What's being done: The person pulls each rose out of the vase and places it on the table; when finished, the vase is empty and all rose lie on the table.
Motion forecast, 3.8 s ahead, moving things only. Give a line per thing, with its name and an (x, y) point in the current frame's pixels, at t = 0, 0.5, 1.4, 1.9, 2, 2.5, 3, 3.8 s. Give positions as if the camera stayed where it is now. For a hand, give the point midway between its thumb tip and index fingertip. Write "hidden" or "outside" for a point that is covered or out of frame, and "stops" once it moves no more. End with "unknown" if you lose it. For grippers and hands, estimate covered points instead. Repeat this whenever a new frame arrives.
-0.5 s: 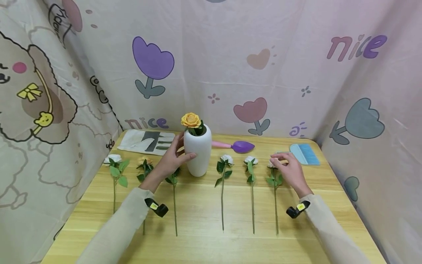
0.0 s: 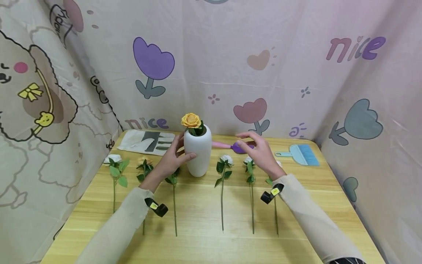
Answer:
yellow rose: (192, 122) (192, 122) (200, 109) (222, 90) (228, 86) (279, 61) (311, 93) (303, 161)
right hand: (233, 140) (196, 140) (189, 122) (204, 104) (210, 99) (254, 73) (295, 104) (296, 172)

